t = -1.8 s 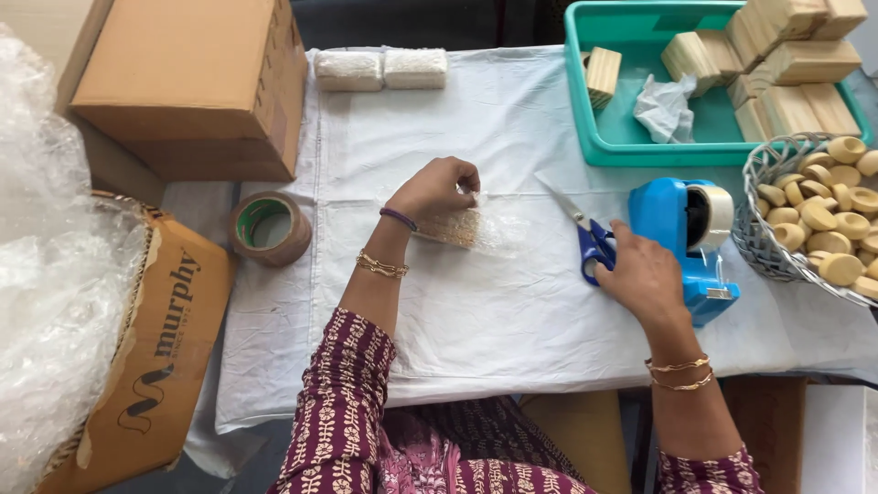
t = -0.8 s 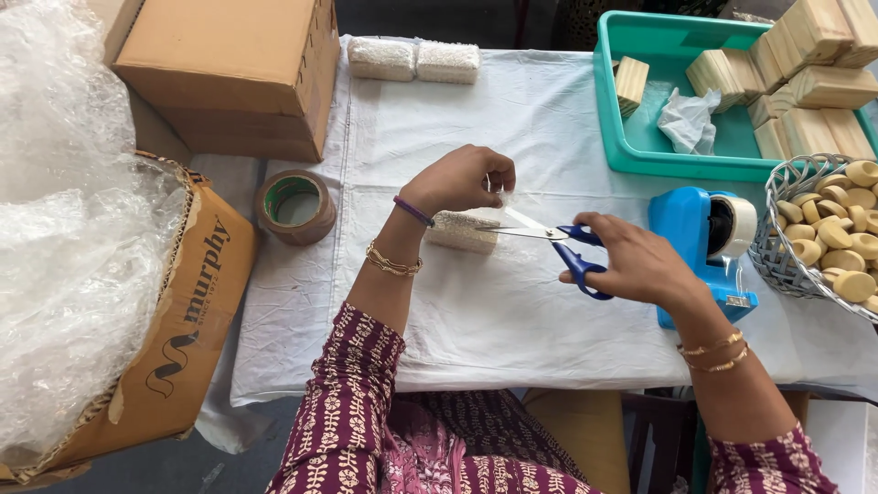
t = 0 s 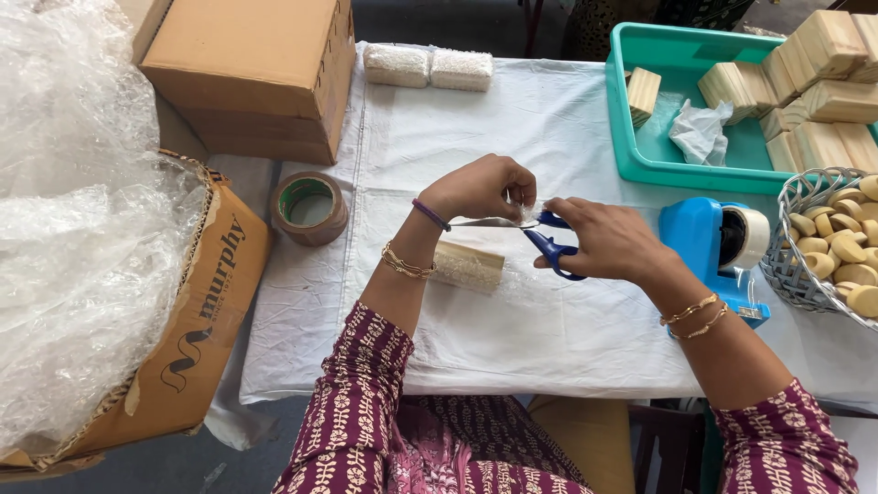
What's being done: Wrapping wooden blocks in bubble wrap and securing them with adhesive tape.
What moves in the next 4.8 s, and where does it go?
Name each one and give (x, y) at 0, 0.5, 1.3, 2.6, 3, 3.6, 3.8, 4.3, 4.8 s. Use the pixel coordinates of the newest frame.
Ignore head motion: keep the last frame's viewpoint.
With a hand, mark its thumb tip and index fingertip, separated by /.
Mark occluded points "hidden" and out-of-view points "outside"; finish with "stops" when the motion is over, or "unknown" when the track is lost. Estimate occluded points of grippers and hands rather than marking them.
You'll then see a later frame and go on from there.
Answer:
blue-handled scissors: (531, 228) (513, 226) (491, 218) (542, 183) (617, 258) stops
wooden block in bubble wrap: (468, 266) (468, 266) (468, 266) (468, 266) (468, 266) (459, 238) (472, 227) stops
small bubble wrap scrap: (528, 213) (530, 210) (512, 183) (379, 81) hidden hidden hidden hidden hidden
left hand: (521, 220)/(526, 207) (522, 222)/(528, 209) (513, 199)/(531, 171) (380, 82)/(384, 54) outside (420, 216)/(413, 208) (433, 211)/(426, 202) (437, 209)/(440, 174) (464, 236)/(467, 203)
right hand: (536, 269)/(554, 213) (517, 268)/(546, 223) (499, 254)/(536, 231) (532, 208)/(552, 181) (629, 286)/(640, 251) (471, 269)/(473, 176) (483, 254)/(480, 175) (495, 252)/(492, 207) (501, 219)/(497, 209)

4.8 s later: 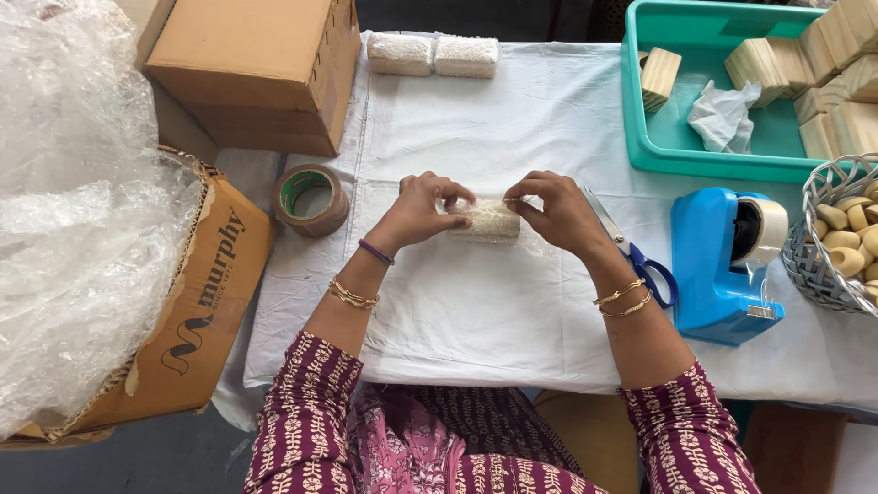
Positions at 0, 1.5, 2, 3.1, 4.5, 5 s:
wooden block in bubble wrap: (484, 221) (488, 191) (488, 189) (489, 181) (493, 189) (490, 189)
strip of clear tape: hidden hidden (776, 285) (501, 180) hidden hidden
strip of clear tape: hidden hidden hidden hidden (772, 288) (750, 357)
left hand: (471, 229)/(476, 195) (467, 211)/(473, 211) (464, 210)/(474, 207) (464, 206)/(470, 208) stops
right hand: (510, 211)/(507, 201) (790, 288)/(794, 282) (790, 292)/(787, 296) (499, 179)/(509, 170) (775, 299)/(776, 303) (755, 357)/(757, 359)

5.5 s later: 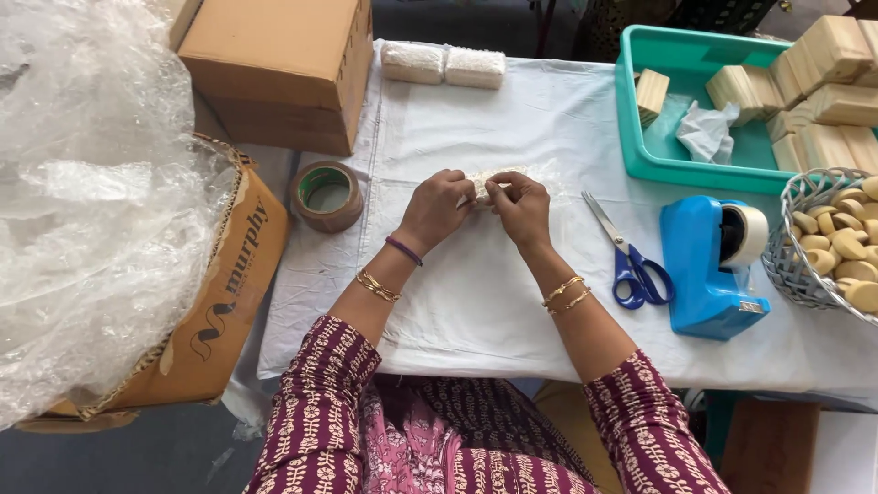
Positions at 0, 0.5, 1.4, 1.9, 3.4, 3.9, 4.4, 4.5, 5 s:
wooden block in bubble wrap: (488, 188) (488, 187) (516, 177) (495, 184) (498, 197) (489, 204) (488, 207) (492, 208) (491, 217)
left hand: (474, 202)/(467, 200) (477, 201)/(485, 175) (499, 207)/(487, 192) (494, 184)/(467, 164) (470, 183)/(487, 158) (487, 189)/(496, 187) (484, 187)/(489, 185) (487, 190)/(494, 189) (487, 211)/(499, 182)
right hand: (487, 185)/(487, 184) (482, 188)/(506, 173) (532, 174)/(552, 158) (485, 203)/(550, 139) (503, 199)/(522, 154) (488, 202)/(523, 153) (497, 198)/(496, 192) (498, 199)/(504, 187) (504, 205)/(499, 183)

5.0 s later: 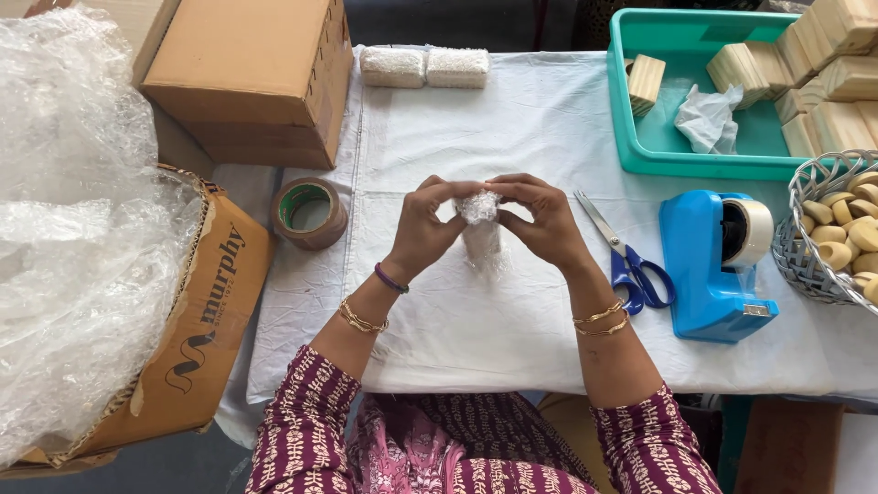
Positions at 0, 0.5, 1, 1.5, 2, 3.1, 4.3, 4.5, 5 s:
wooden block in bubble wrap: (480, 225) (485, 231) (485, 219) (482, 215) (488, 218) (488, 218) (469, 202) stops
strip of clear tape: hidden hidden hidden hidden hidden hidden (749, 274) (754, 279) (749, 317)
left hand: (476, 219)/(486, 188) (472, 222)/(490, 208) (489, 240)/(489, 202) (498, 223)/(494, 206) (500, 239)/(495, 210) (502, 240)/(495, 212) (486, 219)/(479, 193) stops
right hand: (493, 212)/(487, 188) (496, 222)/(492, 189) (498, 216)/(497, 212) (507, 214)/(504, 200) (491, 239)/(490, 201) (494, 230)/(487, 196) (752, 289)/(760, 291) (759, 294)/(764, 293) (745, 328)/(745, 327)

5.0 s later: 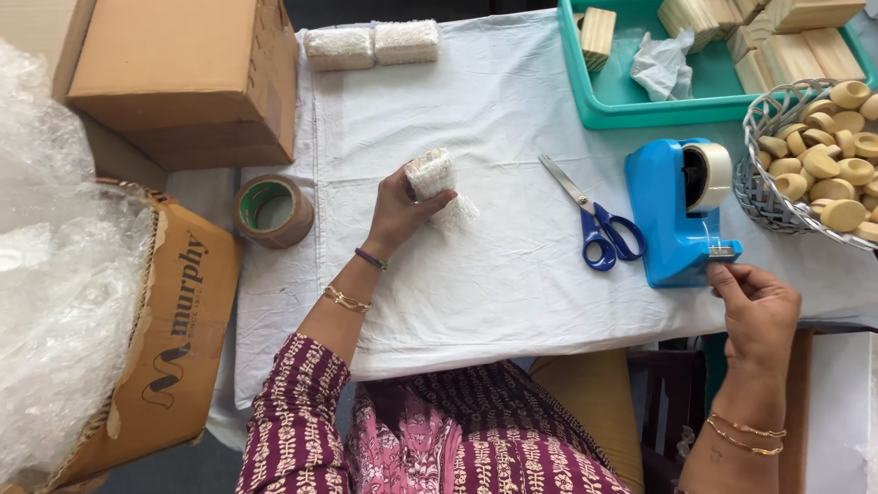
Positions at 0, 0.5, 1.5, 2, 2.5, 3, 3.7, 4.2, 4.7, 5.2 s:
wooden block in bubble wrap: (432, 178) (433, 177) (438, 178) (443, 155) (449, 187) (438, 202) (447, 184) (448, 190) (448, 196) (445, 197)
strip of clear tape: (716, 261) (457, 213) (455, 190) hidden hidden hidden hidden hidden hidden hidden
left hand: (453, 195)/(441, 171) (450, 193)/(438, 164) (461, 209)/(445, 170) (426, 173)/(404, 135) (447, 189)/(444, 160) (434, 201)/(441, 167) (434, 186)/(433, 150) (436, 179)/(449, 164) (428, 194)/(457, 156) (448, 193)/(459, 166)
right hand: (713, 271)/(714, 270) (459, 220)/(463, 218) (448, 210)/(470, 200) (476, 177)/(483, 162) (455, 199)/(449, 154) (441, 223)/(444, 150) (460, 197)/(451, 158) (444, 210)/(462, 161) (461, 192)/(460, 175) (459, 204)/(456, 201)

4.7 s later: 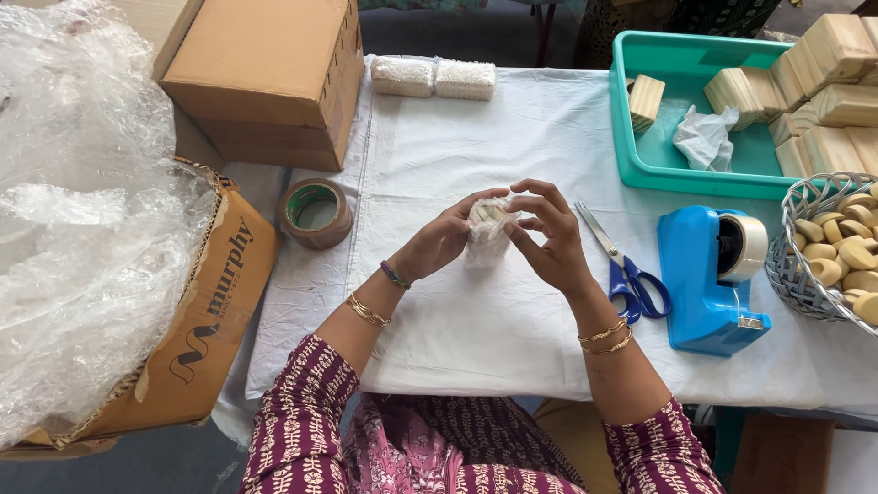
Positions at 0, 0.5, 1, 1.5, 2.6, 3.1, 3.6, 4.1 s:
wooden block in bubble wrap: (490, 228) (486, 228) (501, 236) (494, 232) (495, 245) stops
left hand: (471, 223)/(503, 192) (489, 225)/(502, 201) (503, 249)/(503, 189) (501, 243)/(495, 192) (498, 228)/(499, 189) (499, 240)/(516, 207) (509, 245)/(509, 203) (509, 243)/(509, 206)
right hand: (503, 227)/(505, 210) (499, 237)/(498, 234) (512, 235)/(505, 211) (515, 225)/(513, 217) (512, 249)/(515, 234) (524, 261)/(529, 250) (504, 248)/(521, 215) (511, 212)/(510, 206)

